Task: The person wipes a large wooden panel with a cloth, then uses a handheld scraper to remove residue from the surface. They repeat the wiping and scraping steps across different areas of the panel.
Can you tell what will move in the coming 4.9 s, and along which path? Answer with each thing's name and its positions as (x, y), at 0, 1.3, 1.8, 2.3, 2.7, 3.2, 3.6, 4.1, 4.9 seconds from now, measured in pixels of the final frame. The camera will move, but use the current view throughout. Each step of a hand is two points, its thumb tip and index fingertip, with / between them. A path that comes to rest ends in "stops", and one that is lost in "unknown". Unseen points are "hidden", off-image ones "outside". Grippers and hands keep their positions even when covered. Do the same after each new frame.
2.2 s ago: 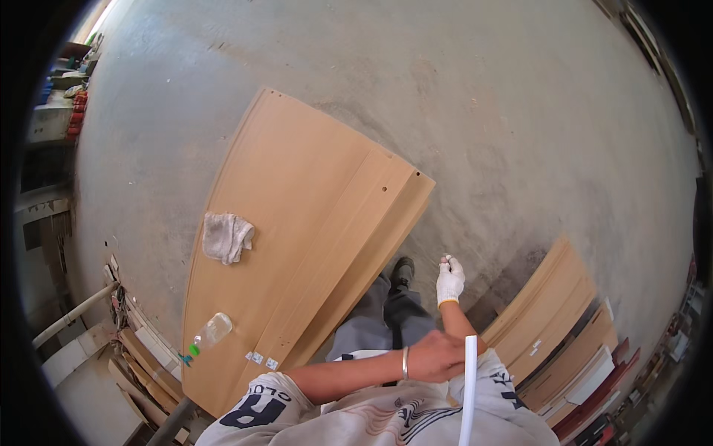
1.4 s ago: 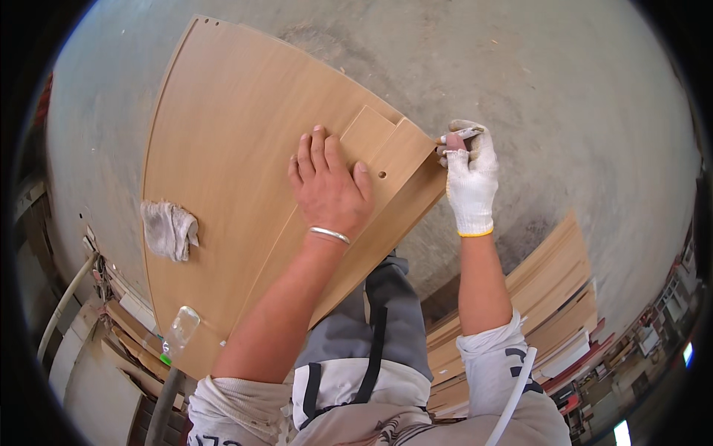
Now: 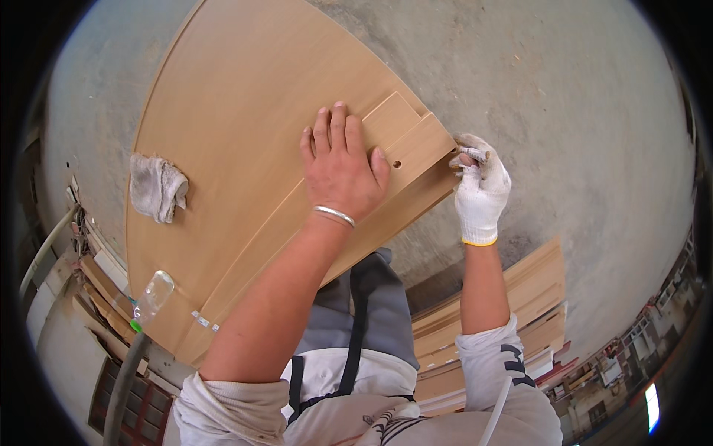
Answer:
small metal scraper blade: (470, 153) (471, 121) (469, 158) (491, 150) (495, 150) (485, 136) (491, 165) (478, 128) (487, 142)
right hand: (468, 159)/(464, 142) (475, 137)/(469, 118) (476, 152)/(472, 145) (462, 144)/(466, 141) (467, 146)/(468, 143) (458, 133)/(458, 132) (461, 147)/(461, 142) (448, 131)/(447, 126) (451, 133)/(452, 125)

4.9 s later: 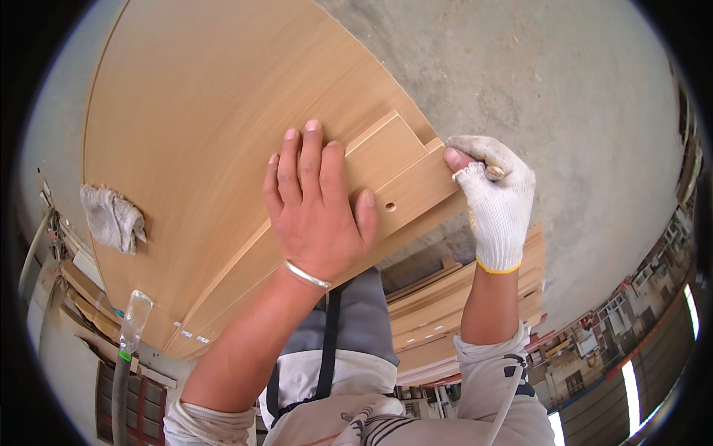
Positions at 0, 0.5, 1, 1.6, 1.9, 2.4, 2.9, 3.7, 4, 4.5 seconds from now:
small metal scraper blade: (494, 173) (496, 163) (502, 163) (480, 149) (487, 143) (501, 145) (508, 152) stops
right hand: (450, 156)/(452, 145) (453, 152)/(453, 140) (463, 156)/(461, 139) (470, 151)/(472, 141) (472, 149)/(474, 139) (469, 150)/(473, 146) (469, 150)/(472, 147) (474, 154)/(479, 147) (472, 151)/(473, 149) (467, 148)/(469, 144)

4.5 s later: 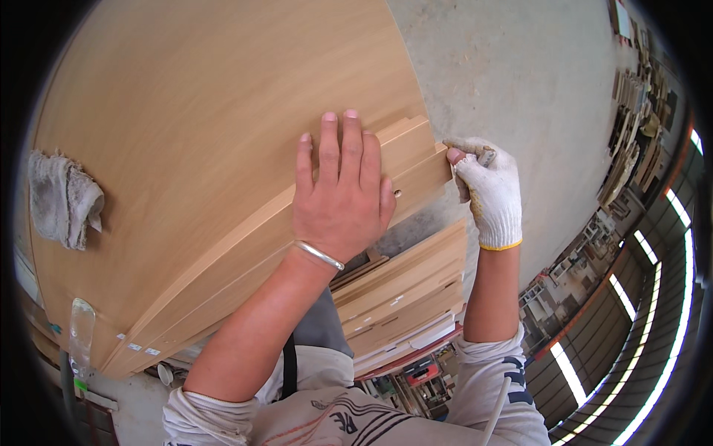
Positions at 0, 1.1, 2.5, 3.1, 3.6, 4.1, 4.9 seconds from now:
small metal scraper blade: (483, 157) (456, 148) hidden (280, 321) (261, 315) (212, 288) (181, 266)
right hand: (450, 153)/(447, 149) (428, 145)/(427, 138) (393, 258)/(384, 240) (295, 323)/(289, 316) (174, 314)/(149, 317) (149, 298)/(126, 297) (139, 284)/(115, 268)

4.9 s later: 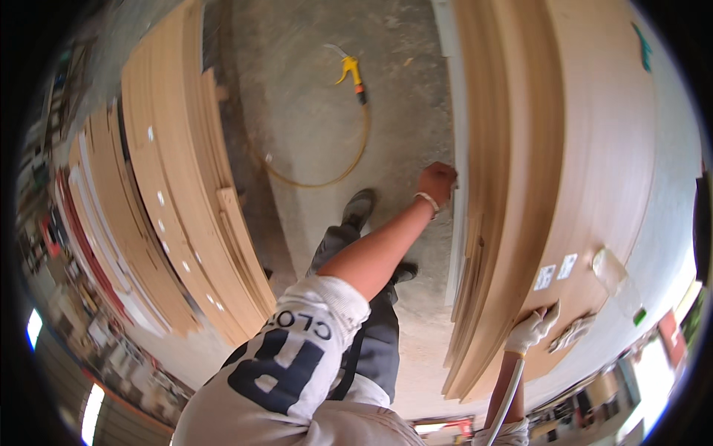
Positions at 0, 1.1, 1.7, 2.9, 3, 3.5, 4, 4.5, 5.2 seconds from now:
small metal scraper blade: (455, 181) (485, 92) (481, 97) (465, 90) (466, 96) hidden hidden hidden hidden
left hand: (453, 172)/(453, 172) (486, 97)/(479, 98) (477, 108)/(472, 99) (465, 107)/(462, 86) (465, 115)/(460, 89) (468, 224)/(487, 211) (563, 167)/(573, 137) (550, 132)/(559, 90) (542, 120)/(556, 84)
right hand: (541, 314)/(558, 300) (547, 312)/(561, 300) (556, 310)/(565, 299) (539, 300)/(553, 289) (540, 302)/(555, 293) (527, 296)/(547, 288) (521, 291)/(544, 286) (515, 295)/(541, 288) (511, 293)/(535, 285)

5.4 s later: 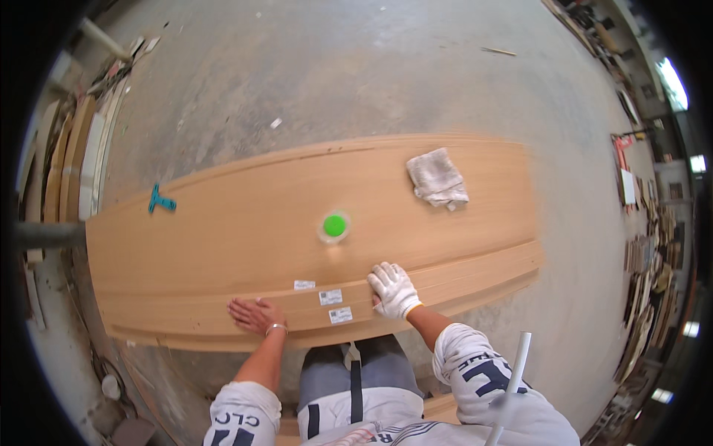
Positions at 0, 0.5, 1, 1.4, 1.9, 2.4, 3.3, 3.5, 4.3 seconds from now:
off-white wiping cloth: (437, 178) (437, 178) (437, 178) (437, 178) (439, 210) (512, 299) (477, 355) (457, 352) (479, 324)
left hand: (256, 300)/(232, 298) (270, 296)/(251, 292) (373, 271)/(373, 273) (409, 216)/(407, 199) (430, 211)/(425, 207) (487, 314)/(497, 284) (453, 360)/(457, 340) (433, 359)/(443, 345) (456, 346)/(457, 322)
right hand: (377, 295)/(375, 276) (324, 307)/(332, 278) (397, 330)/(384, 318) (450, 246)/(444, 231) (463, 313)/(460, 304) (517, 351)/(538, 319) (492, 348)/(483, 331) (462, 334)/(457, 323) (457, 343)/(459, 325)

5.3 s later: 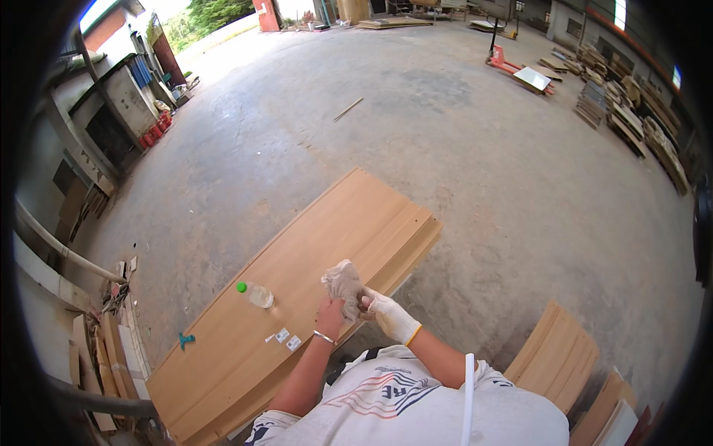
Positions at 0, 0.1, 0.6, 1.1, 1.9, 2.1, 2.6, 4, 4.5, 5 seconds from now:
off-white wiping cloth: (344, 287) (363, 278) (364, 282) (355, 318) (346, 288) (321, 290) (321, 304) (341, 294) (336, 286) (327, 292)
clear plastic bottle with green cap: (256, 294) (256, 294) (256, 294) (256, 294) (256, 294) (256, 294) (256, 294) (278, 287) (268, 286) (286, 293)
left hand: (343, 300)/(346, 291) (359, 303)/(359, 287) (374, 316)/(366, 287) (341, 322)/(337, 322) (313, 295)/(304, 280) (342, 311)/(334, 289) (297, 305)/(305, 306) (285, 292)/(286, 281) (276, 288)/(279, 282) (291, 302)/(284, 287)
right hand: (365, 302)/(356, 291) (361, 304)/(354, 295) (366, 299)/(356, 289) (359, 317)/(349, 305) (358, 285)/(343, 276) (344, 286)/(322, 285) (339, 287)/(330, 288) (348, 294)/(349, 284) (340, 283)/(338, 277) (343, 283)/(335, 280)

